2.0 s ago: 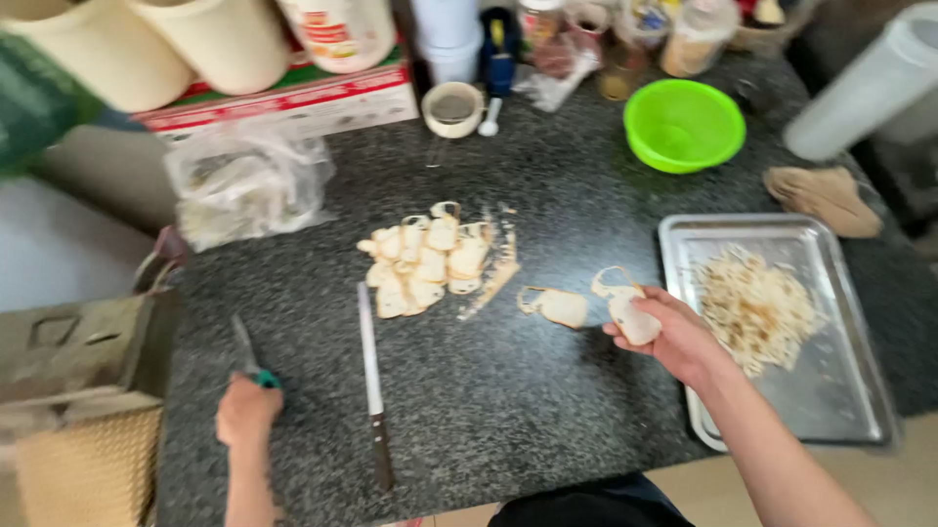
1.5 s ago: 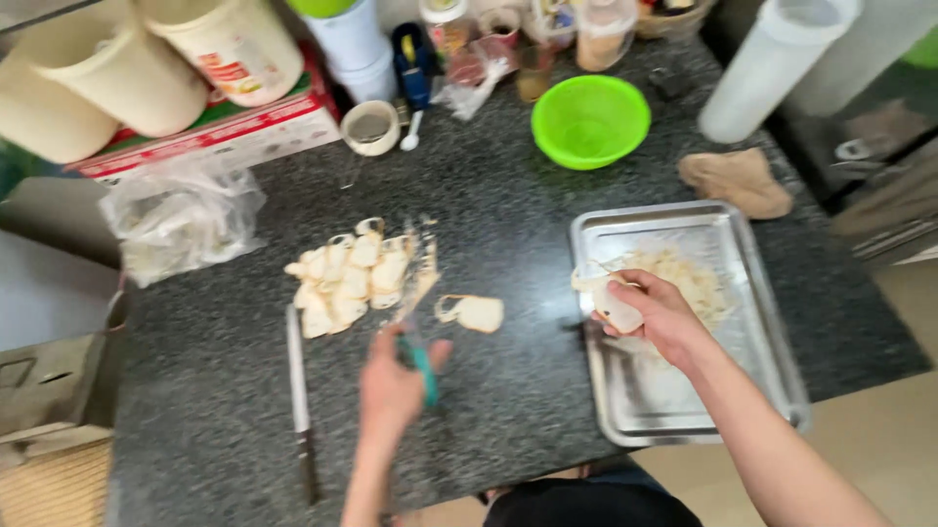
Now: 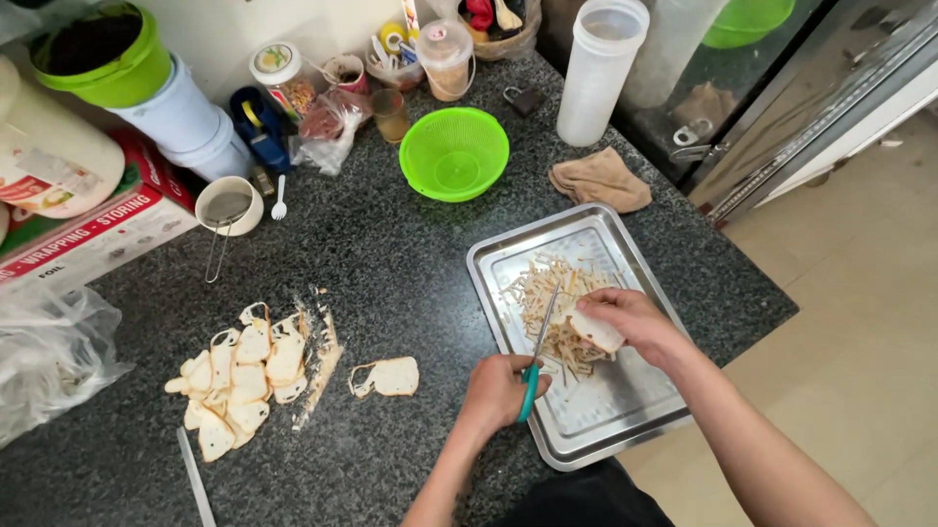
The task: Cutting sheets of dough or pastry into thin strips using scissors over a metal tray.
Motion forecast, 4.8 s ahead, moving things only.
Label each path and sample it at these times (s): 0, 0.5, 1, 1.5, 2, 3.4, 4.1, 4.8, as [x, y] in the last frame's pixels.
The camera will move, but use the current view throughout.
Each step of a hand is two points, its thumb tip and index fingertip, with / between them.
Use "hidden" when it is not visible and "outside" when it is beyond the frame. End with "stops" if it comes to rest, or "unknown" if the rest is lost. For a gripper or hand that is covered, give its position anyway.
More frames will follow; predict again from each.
teal-handled scissors: [536, 356] [558, 363] [588, 358] [594, 361] [622, 355] stops
small stack of pale dough slices: [596, 329] [628, 326] [644, 338] [681, 337] [677, 343] [671, 347] [671, 345] [666, 352]
left hand: [546, 385]/[533, 372] [569, 395]/[556, 366] [598, 392]/[591, 374] [604, 394]/[588, 365] [632, 388]/[620, 361] [623, 388]/[623, 374] [638, 390]/[625, 365] [634, 385]/[622, 383]
right hand: [585, 311]/[580, 309] [612, 301]/[614, 303] [632, 314]/[633, 313] [670, 315]/[671, 311] [667, 319]/[667, 319] [661, 326]/[665, 328] [659, 323]/[660, 322] [650, 333]/[654, 336]

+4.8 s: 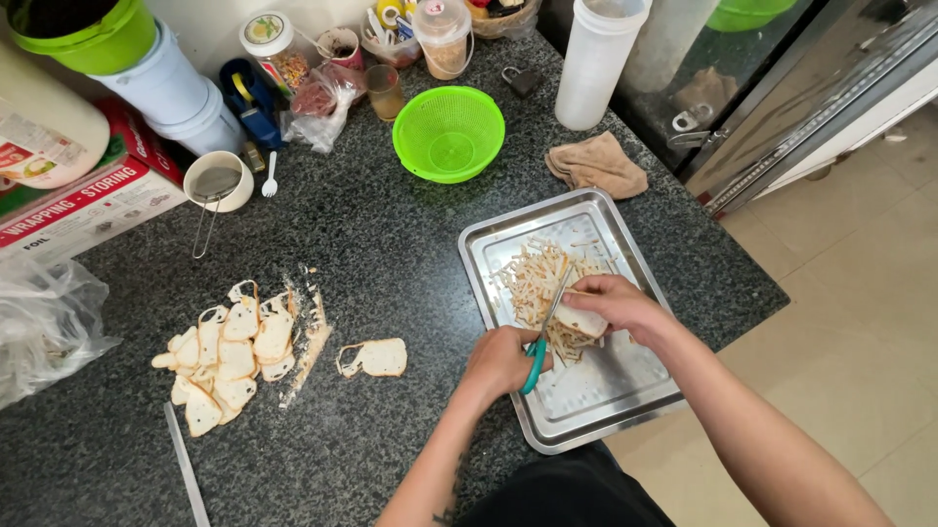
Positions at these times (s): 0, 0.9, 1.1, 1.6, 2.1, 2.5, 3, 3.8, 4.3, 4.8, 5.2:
small stack of pale dough slices: [580, 315] [585, 298] [584, 301] [579, 305] [596, 285] [587, 294] [582, 298] [592, 284] [589, 291] [586, 298] [583, 303]
left hand: [554, 358]/[545, 357] [558, 358]/[546, 332] [556, 353]/[547, 336] [558, 347]/[547, 346] [557, 359]/[545, 335] [558, 357]/[549, 337] [557, 349]/[549, 349] [546, 355]/[537, 329] [558, 355]/[551, 343] stops
right hand: [562, 301]/[568, 302] [570, 285]/[573, 282] [566, 287]/[569, 286] [562, 294]/[566, 294] [582, 279]/[584, 272] [571, 287]/[573, 285] [567, 291]/[570, 288] [579, 280]/[582, 276] [573, 285]/[575, 282] [571, 294]/[573, 290] [567, 295]/[572, 297]

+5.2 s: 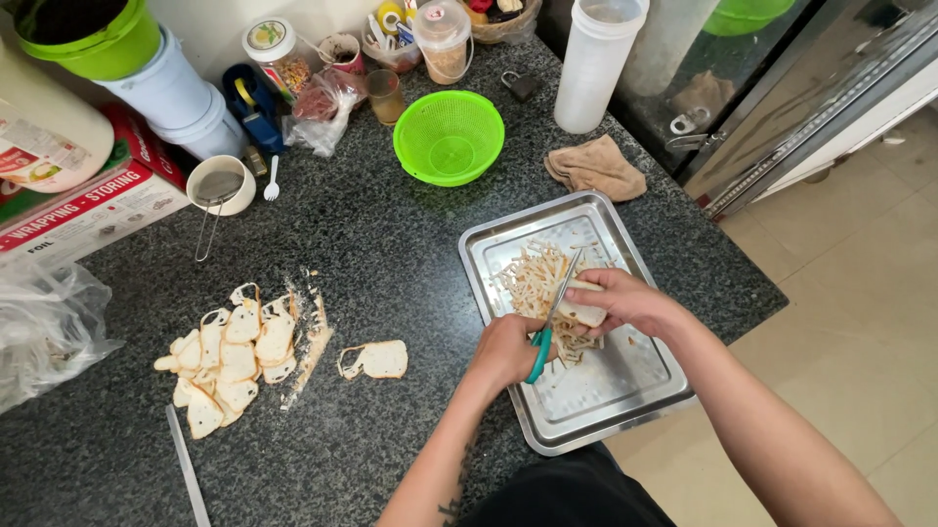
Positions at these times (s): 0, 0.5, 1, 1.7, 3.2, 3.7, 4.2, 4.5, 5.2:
small stack of pale dough slices: [582, 305] [596, 278] [588, 287] [584, 296] [582, 290] [578, 297] [593, 278] [585, 281] [579, 287]
left hand: [560, 349]/[551, 346] [552, 356]/[541, 328] [560, 355]/[549, 330] [561, 350]/[553, 341] [557, 351]/[550, 341] [557, 350]/[553, 335] [553, 353]/[541, 327] [559, 354]/[551, 339] [554, 353]/[551, 332]
right hand: [566, 297]/[571, 299] [580, 271]/[583, 269] [572, 276]/[575, 275] [569, 286]/[571, 284] [570, 280]/[571, 280] [568, 287]/[567, 285] [580, 268]/[581, 267] [573, 270]/[573, 270] [568, 278]/[569, 277]

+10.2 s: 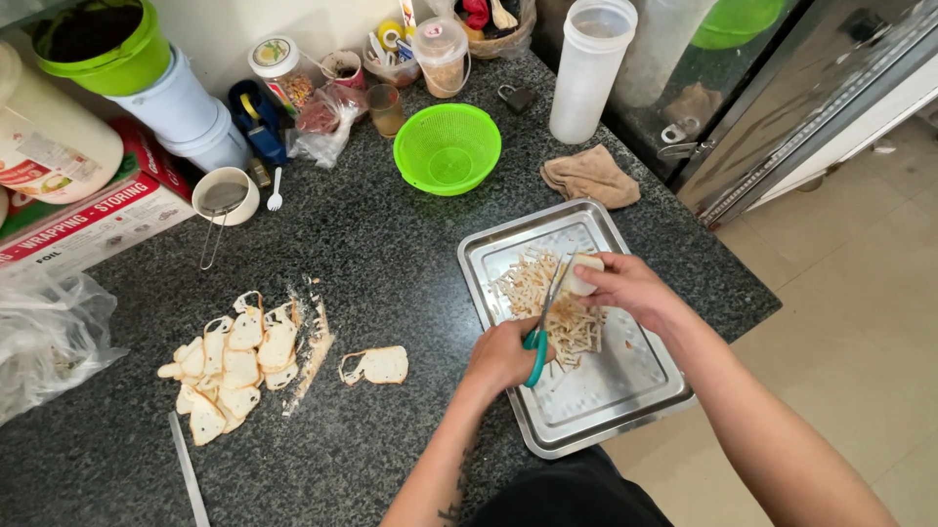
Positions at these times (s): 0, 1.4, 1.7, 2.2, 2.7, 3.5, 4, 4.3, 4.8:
right hand: [575, 270]/[578, 270] [567, 286]/[569, 286] [567, 288]/[570, 285] [579, 269]/[580, 267] [574, 269]/[576, 268] [571, 282]/[574, 281] [566, 287]/[569, 287] [580, 273]/[582, 270] [575, 273]/[577, 270]

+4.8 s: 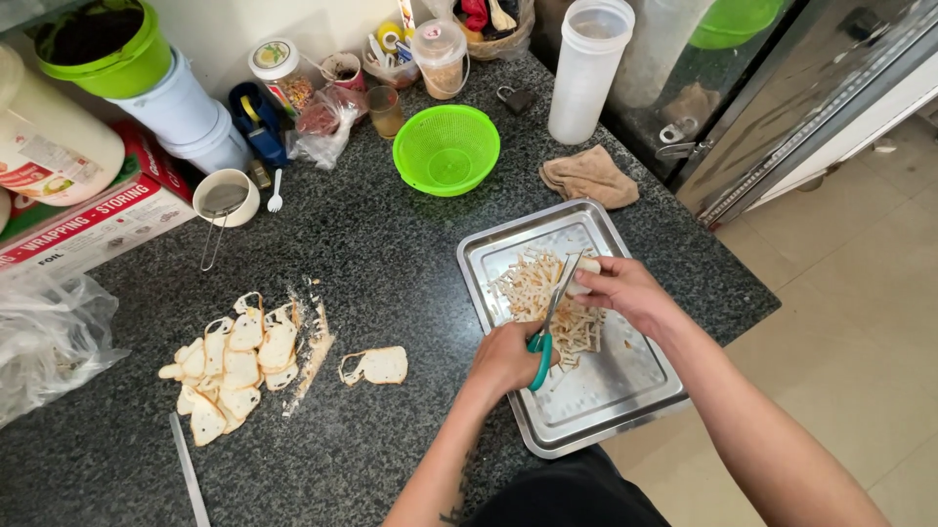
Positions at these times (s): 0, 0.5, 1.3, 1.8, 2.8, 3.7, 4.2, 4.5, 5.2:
small stack of pale dough slices: [582, 277] [581, 278] [575, 292] [584, 281] [580, 279] [572, 294] [587, 273] [581, 277] [574, 286]
right hand: [574, 274]/[576, 271] [574, 273]/[573, 271] [567, 289]/[568, 290] [581, 273]/[583, 273] [574, 272]/[576, 273] [567, 286]/[571, 288] [582, 270]/[584, 269] [574, 273]/[577, 274] [569, 284]/[571, 282]

